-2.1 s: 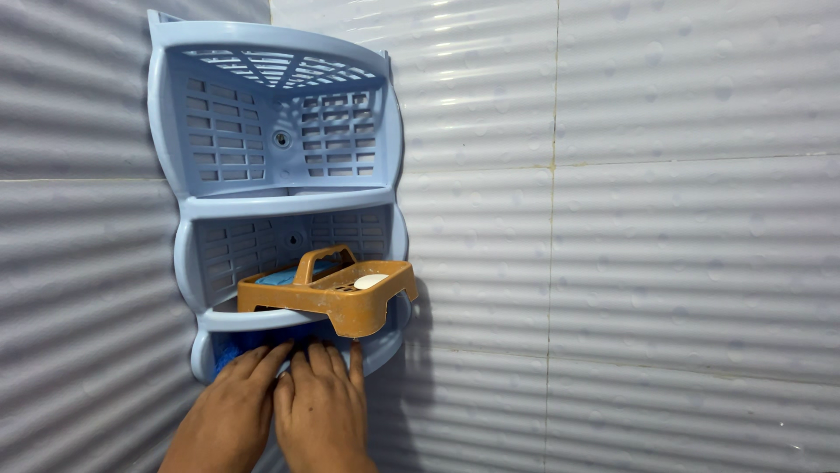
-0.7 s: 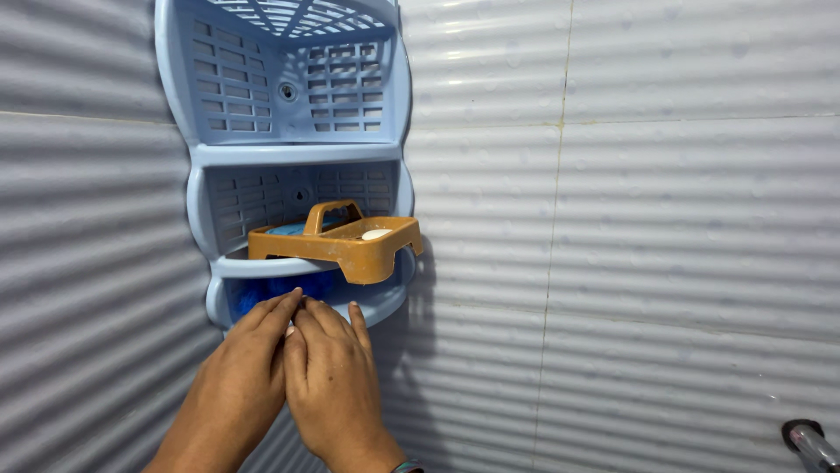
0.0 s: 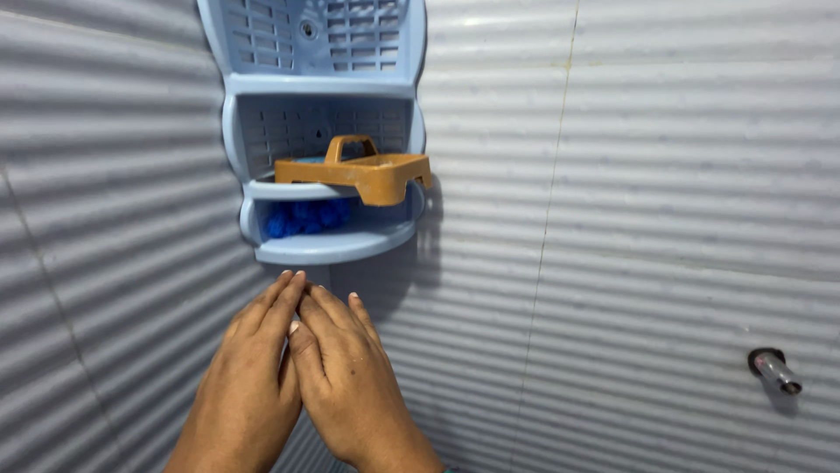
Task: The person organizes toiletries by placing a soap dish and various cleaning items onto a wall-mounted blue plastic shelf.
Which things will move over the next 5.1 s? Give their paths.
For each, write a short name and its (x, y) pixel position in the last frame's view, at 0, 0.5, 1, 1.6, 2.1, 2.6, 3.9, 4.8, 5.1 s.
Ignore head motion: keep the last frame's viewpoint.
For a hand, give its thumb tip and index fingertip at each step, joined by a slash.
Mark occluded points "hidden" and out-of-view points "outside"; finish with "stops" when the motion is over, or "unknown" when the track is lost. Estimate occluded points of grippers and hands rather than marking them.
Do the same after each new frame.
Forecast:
left hand: (302, 331)/(295, 273) (320, 407)/(311, 338) outside/(306, 403) outside outside outside outside outside outside
right hand: (301, 325)/(297, 291) (326, 405)/(313, 366) outside/(306, 465) outside outside outside outside outside outside

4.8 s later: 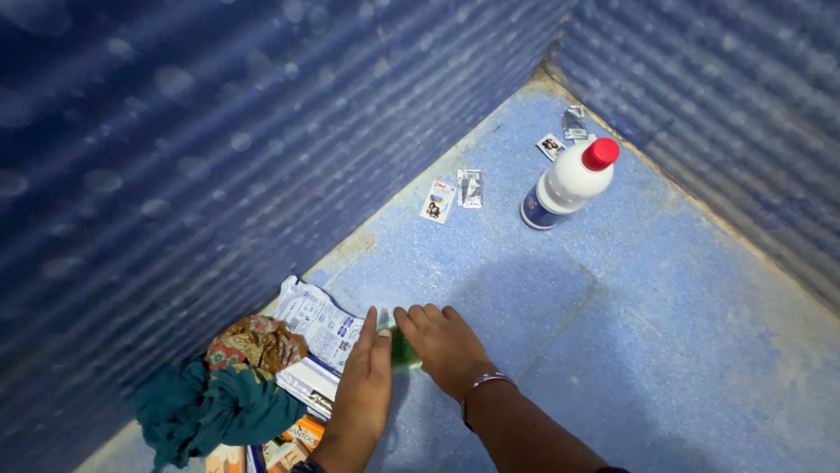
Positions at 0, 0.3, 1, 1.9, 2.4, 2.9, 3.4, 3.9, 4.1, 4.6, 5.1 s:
green scrub brush: (402, 347) (498, 319) hidden hidden hidden hidden hidden hidden hidden hidden hidden
left hand: (385, 333)/(373, 311) (392, 333)/(380, 314) (501, 128)/(500, 142) unknown
right hand: (423, 361)/(399, 315) (436, 371)/(432, 327) (548, 166)/(586, 98) unknown

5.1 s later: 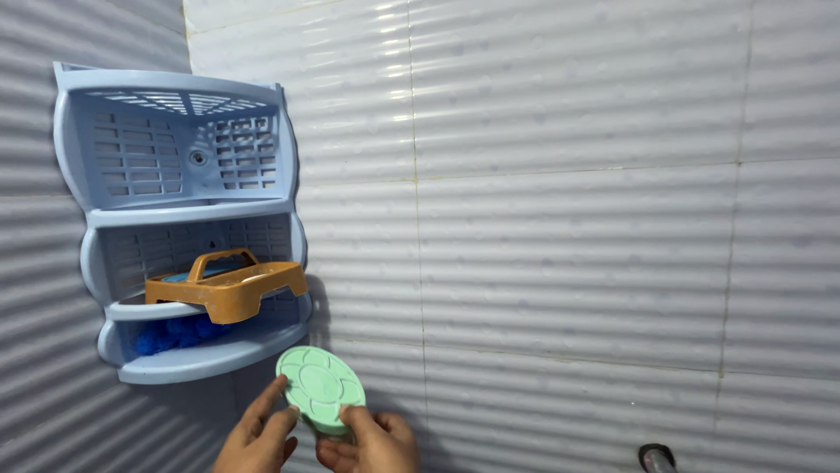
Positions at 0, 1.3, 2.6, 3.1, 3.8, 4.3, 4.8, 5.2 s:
green scrub brush: (320, 388) (294, 318) (276, 305) (274, 316) (254, 330) stops
left hand: (292, 409)/(283, 384) (274, 342)/(254, 331) (264, 319)/(263, 313) (258, 328)/(261, 325) (240, 375)/(264, 385) (168, 466)/(191, 449) outside outside
right hand: (350, 410)/(362, 423) (311, 325)/(317, 333) (275, 339)/(288, 307) (268, 364)/(279, 333) (254, 398)/(246, 379) outside/(192, 459) outside outside

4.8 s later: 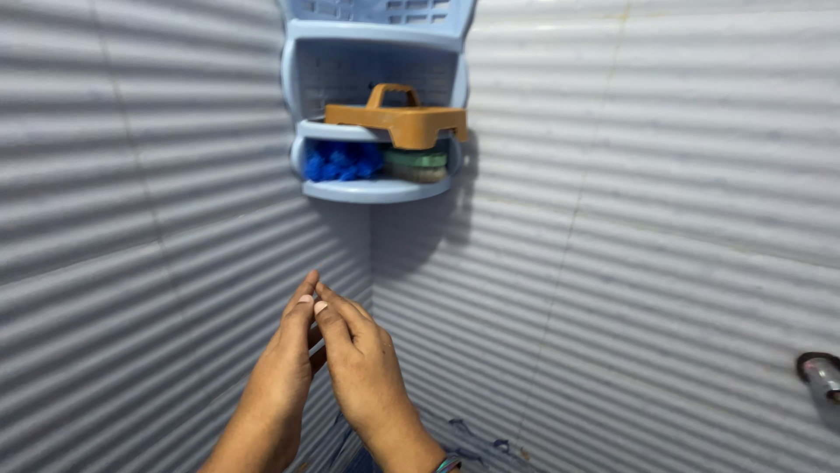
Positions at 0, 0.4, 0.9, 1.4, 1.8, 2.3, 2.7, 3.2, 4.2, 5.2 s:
left hand: (306, 290)/(313, 280) (224, 361)/(244, 339) (130, 447)/(172, 412) outside outside outside outside outside outside outside
right hand: (322, 305)/(313, 290) (242, 372)/(245, 349) (157, 461)/(174, 426) outside outside outside outside outside outside outside

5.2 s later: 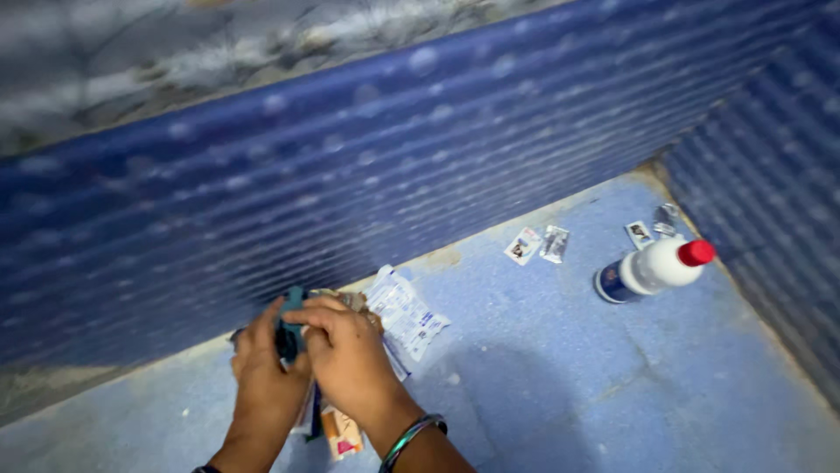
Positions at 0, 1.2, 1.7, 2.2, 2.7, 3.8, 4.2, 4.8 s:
white bottle with red cap: (651, 269) hidden (654, 332) (710, 285) outside hidden hidden hidden
teal and patterned cloth bunch: (299, 328) (813, 266) outside outside hidden hidden hidden hidden
left hand: (303, 346)/(276, 299) (648, 278)/(643, 245) (616, 318)/(599, 263) (675, 317)/(642, 219) outside unknown
right hand: (312, 330)/(291, 317) (656, 283)/(660, 238) (661, 294)/(661, 258) (728, 214)/(721, 174) outside unknown

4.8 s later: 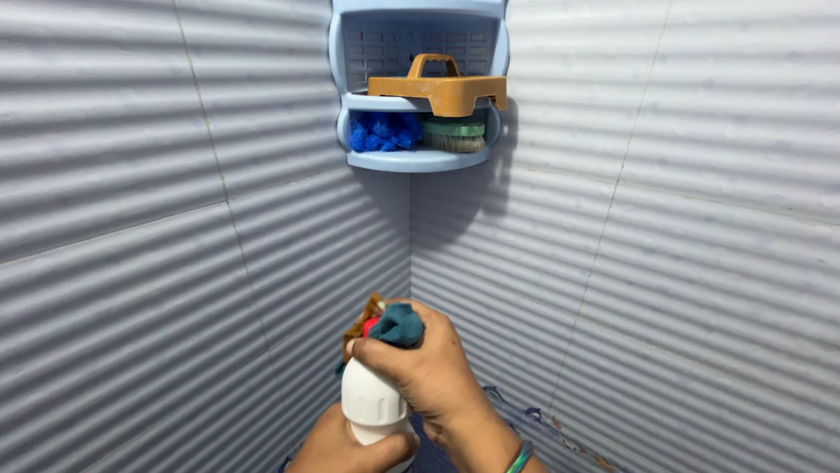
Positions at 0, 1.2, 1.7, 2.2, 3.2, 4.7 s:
white bottle with red cap: (375, 407) (389, 408) (354, 418) (372, 422) (271, 440) (345, 354)
teal and patterned cloth bunch: (386, 328) (397, 324) (365, 362) (380, 363) (359, 419) (409, 278)
left hand: (409, 438)/(407, 396) (423, 447)/(418, 407) (396, 411)/(372, 370) (343, 407)/(333, 387) (342, 410)/(346, 391) (372, 354)/(327, 306)
right hand: (353, 345)/(363, 326) (384, 339)/(388, 319) (337, 368)/(367, 354) (368, 363)/(373, 362) (376, 407)/(369, 384) (397, 243)/(386, 251)

